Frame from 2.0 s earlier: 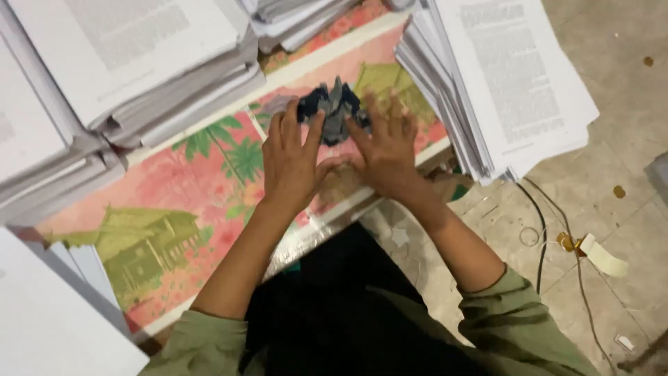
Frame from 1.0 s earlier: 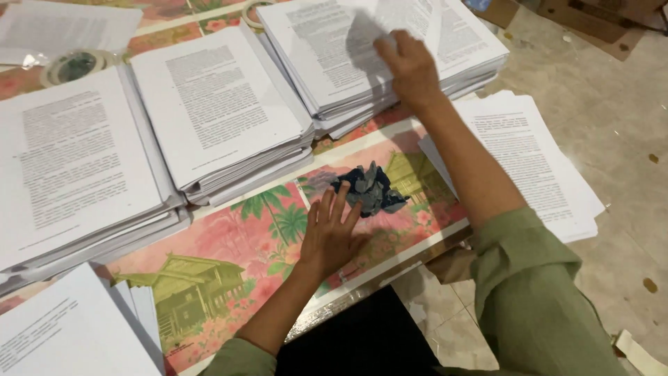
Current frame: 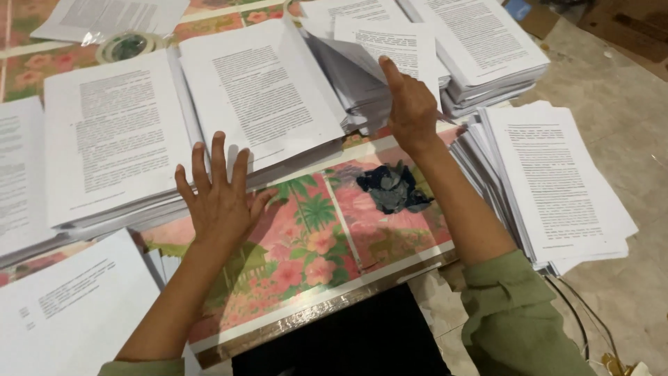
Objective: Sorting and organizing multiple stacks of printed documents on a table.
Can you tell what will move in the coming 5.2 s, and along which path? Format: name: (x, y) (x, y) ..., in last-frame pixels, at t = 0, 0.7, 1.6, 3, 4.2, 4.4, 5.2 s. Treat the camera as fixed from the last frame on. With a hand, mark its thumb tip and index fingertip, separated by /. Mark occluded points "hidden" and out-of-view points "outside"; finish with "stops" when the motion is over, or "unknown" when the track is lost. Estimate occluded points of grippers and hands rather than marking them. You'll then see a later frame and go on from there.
bundle of printed sheets: (384, 57) (170, 111) outside outside outside outside outside
left hand: (273, 190)/(245, 153) outside outside outside outside outside outside
right hand: (406, 80)/(386, 63) (258, 121)/(199, 122) outside outside unknown

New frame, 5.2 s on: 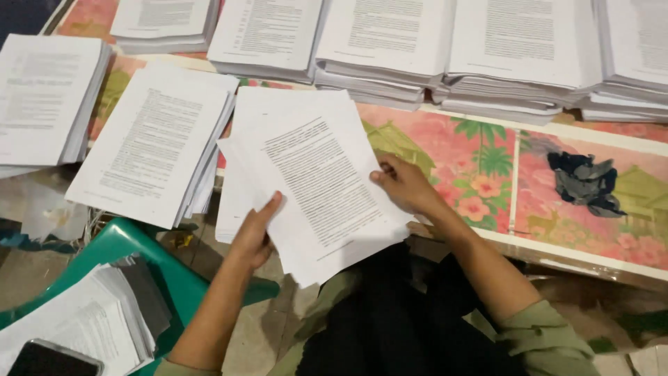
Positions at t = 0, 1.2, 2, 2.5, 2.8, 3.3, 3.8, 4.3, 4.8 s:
bundle of printed sheets: (318, 188) (489, 135) outside outside outside outside outside outside hidden
bundle of printed sheets: hidden hidden hidden outside outside outside outside (594, 32) (416, 11)
left hand: (279, 189)/(286, 194) (445, 181)/(428, 171) (326, 197)/(308, 154) (571, 209)/(574, 165) (572, 206)/(570, 170) (630, 104)/(613, 61) (556, 145)/(563, 83) (405, 82)/(375, 41) (241, 79)/(242, 62)
right hand: (372, 170)/(375, 156) (567, 188)/(562, 169) outside (612, 200)/(604, 183) outside outside outside (522, 78)/(525, 78) (375, 75)/(386, 51)

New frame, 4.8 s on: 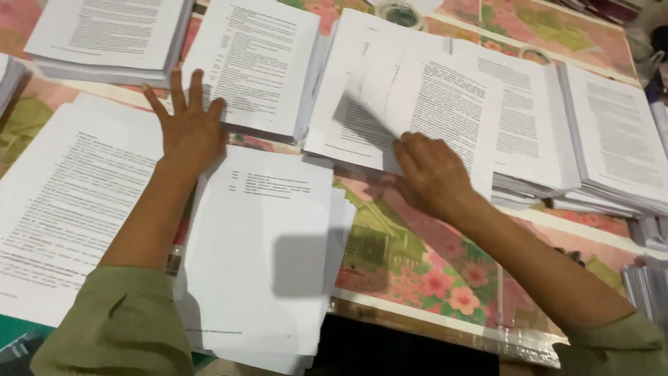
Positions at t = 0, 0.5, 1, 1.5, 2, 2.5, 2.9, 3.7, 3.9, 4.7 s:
bundle of printed sheets: (433, 110) (288, 61) (243, 37) (102, 38) outside outside outside (269, 246) (279, 267) (315, 276)
left hand: (216, 136)/(220, 115) (201, 80)/(185, 67) (87, 68)/(93, 65) outside outside (89, 360)/(17, 300) outside (216, 375)/(188, 352) (205, 375)/(189, 345) (115, 283)/(201, 261)
right hand: (385, 168)/(402, 148) (271, 101)/(267, 103) (237, 61)/(228, 54) (149, 70)/(92, 49) outside (39, 140)/(67, 158) (52, 327)/(87, 303) (334, 300)/(340, 298) (338, 317)/(343, 314) (369, 358)/(337, 348)

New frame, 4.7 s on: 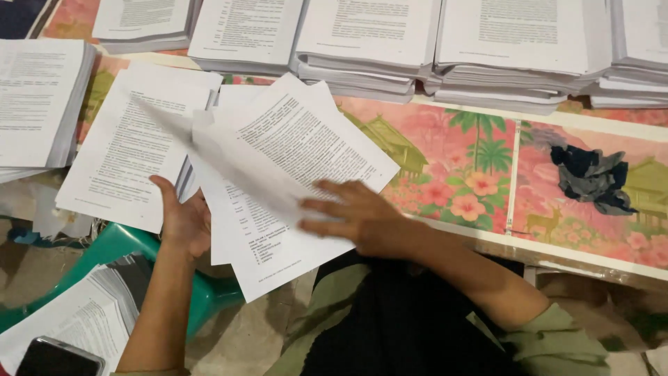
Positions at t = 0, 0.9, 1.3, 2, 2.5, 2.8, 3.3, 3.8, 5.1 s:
bundle of printed sheets: (292, 172) (341, 164) (569, 130) (506, 121) outside outside outside outside hidden
left hand: (153, 185)/(222, 180) (317, 180)/(303, 167) (471, 151)/(450, 129) (449, 176)/(432, 157) (531, 233)/(540, 209) (547, 223)/(552, 206) (586, 200)/(585, 163) (567, 205)/(589, 166) (472, 62)/(430, 24)
right hand: (332, 230)/(305, 222) (410, 175)/(409, 155) (580, 161)/(647, 107) (545, 184)/(556, 159) outside outside outside outside (621, 42)/(610, 25)

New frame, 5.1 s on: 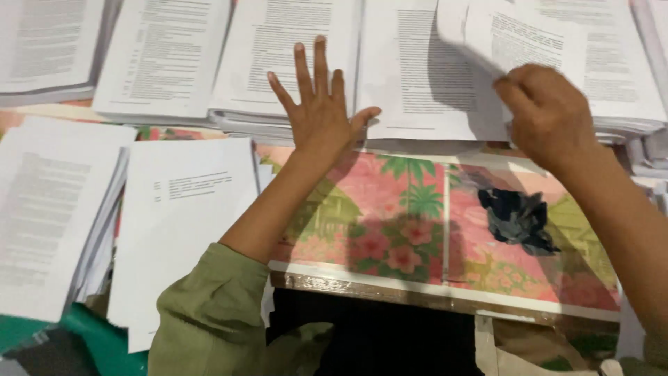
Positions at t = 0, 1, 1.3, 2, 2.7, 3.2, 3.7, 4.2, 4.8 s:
bundle of printed sheets: (517, 47) (260, 35) (171, 38) (35, 41) outside outside outside (97, 263) (232, 262)
left hand: (386, 113)/(344, 76) (151, 125)/(137, 112) (95, 82)/(79, 82) outside outside outside (136, 348)/(98, 314) (114, 305)/(114, 305) (204, 276)/(222, 254)
right hand: (516, 96)/(503, 82) (299, 81)/(269, 65) (170, 97)/(169, 85) (58, 106)/(59, 78) outside outside outside (186, 294)/(204, 295) (303, 242)/(319, 231)

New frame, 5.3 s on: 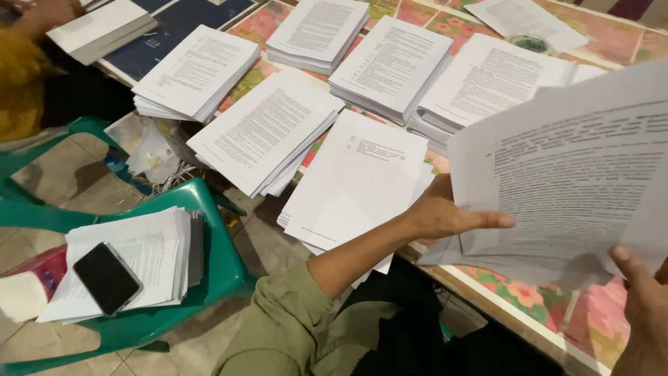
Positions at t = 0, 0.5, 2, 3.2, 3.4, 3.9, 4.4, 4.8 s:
bundle of printed sheets: (569, 183) (583, 218) outside outside stops
left hand: (507, 222)/(502, 188) (535, 199)/(548, 159) (562, 335)/(568, 330) (616, 331)/(629, 304) (613, 328)/(630, 301) (614, 326)/(626, 301) (614, 327)/(628, 303) (562, 190)/(554, 159)
right hand: (616, 248)/(642, 241) (620, 263)/(664, 227) outside (647, 344)/outside outside outside outside outside

